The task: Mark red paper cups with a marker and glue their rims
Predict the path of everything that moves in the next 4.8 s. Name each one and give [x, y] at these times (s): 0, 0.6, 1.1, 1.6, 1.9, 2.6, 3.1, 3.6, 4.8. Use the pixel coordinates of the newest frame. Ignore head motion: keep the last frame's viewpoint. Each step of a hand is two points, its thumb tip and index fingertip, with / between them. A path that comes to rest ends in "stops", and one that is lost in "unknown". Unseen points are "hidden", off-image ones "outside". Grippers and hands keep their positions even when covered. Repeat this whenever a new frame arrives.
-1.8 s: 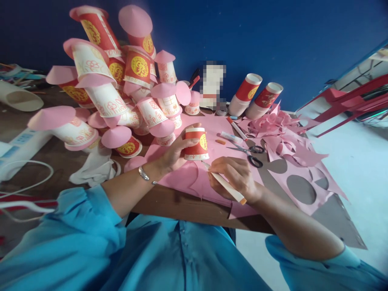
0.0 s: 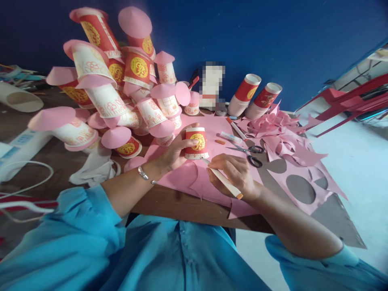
white marker with orange end: [224, 180] [231, 142] [234, 140] [231, 162] [236, 169] [238, 160] [229, 144] [237, 127] [223, 143]
orange marker cap: [220, 142] [220, 142] [222, 136] [210, 156] [205, 139] [212, 150] [206, 139] [222, 122] [206, 146]
right hand: [210, 167]/[208, 171] [223, 140]/[220, 138] [223, 140]/[219, 138] [213, 164]/[211, 154] [222, 176]/[216, 145] [230, 156]/[221, 153] [234, 146]/[227, 145] [236, 127]/[236, 126] [238, 138]/[223, 140]

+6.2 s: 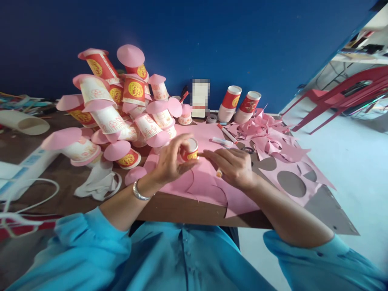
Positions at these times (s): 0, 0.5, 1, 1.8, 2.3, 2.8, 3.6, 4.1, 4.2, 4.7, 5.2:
white marker with orange end: [221, 167] [216, 169] [212, 171] [224, 177] [223, 181] [220, 184] [217, 185] [223, 182] [222, 182] stops
left hand: [200, 161]/[193, 135] [198, 155]/[190, 131] [187, 138]/[190, 139] [187, 139]/[192, 141] [191, 144]/[194, 138] [193, 145]/[193, 137] [193, 145]/[192, 135] [188, 141]/[191, 135] [187, 141]/[188, 133] [187, 142]/[190, 133] [190, 143]/[188, 134]
right hand: [208, 157]/[202, 152] [211, 149]/[212, 146] [201, 164]/[196, 155] [208, 174]/[205, 170] [206, 173]/[205, 177] [204, 174]/[202, 179] [204, 174]/[203, 180] [207, 171]/[205, 177] stops

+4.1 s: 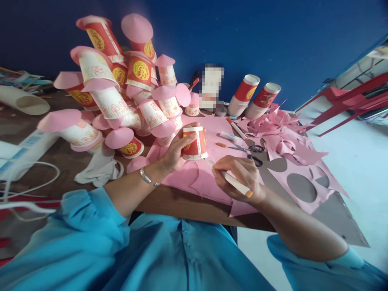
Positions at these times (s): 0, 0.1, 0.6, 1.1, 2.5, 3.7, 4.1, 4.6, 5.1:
white marker with orange end: [233, 182] [233, 181] [229, 180] [231, 178] [228, 179] [226, 182] [232, 186] [224, 184] [220, 186]
left hand: [197, 133]/[199, 127] [196, 133]/[196, 124] [196, 135]/[199, 124] [199, 135]/[197, 126] [200, 140]/[196, 137] [201, 134]/[203, 131] stops
right hand: [217, 167]/[214, 174] [216, 167]/[214, 173] [214, 167]/[212, 174] [215, 166]/[214, 173] [213, 167]/[211, 174] [212, 170]/[211, 177] [214, 171]/[213, 178] [210, 172]/[208, 176] [208, 176]/[205, 179]

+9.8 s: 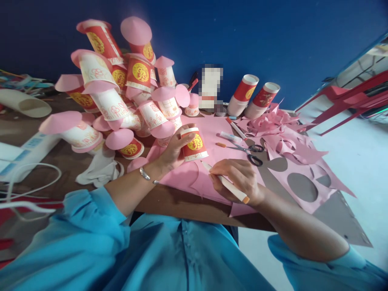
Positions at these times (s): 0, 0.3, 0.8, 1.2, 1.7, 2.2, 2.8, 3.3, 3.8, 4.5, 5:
red paper cup with gold emblem: [193, 144] [193, 143] [193, 144] [194, 145] [194, 146] [194, 144] [194, 146] [194, 147] [194, 144] [201, 146] [199, 144]
white marker with orange end: [229, 186] [225, 185] [225, 182] [222, 180] [221, 180] [226, 182] [224, 181] [228, 182] [225, 184] [220, 186] [218, 184]
right hand: [214, 171]/[209, 177] [211, 172]/[207, 178] [212, 170]/[207, 175] [210, 169]/[208, 175] [211, 168]/[209, 175] [213, 169]/[210, 177] [211, 169]/[209, 175] [214, 169]/[212, 178] [209, 174]/[206, 177] [207, 177]/[204, 180] [207, 176]/[205, 179]

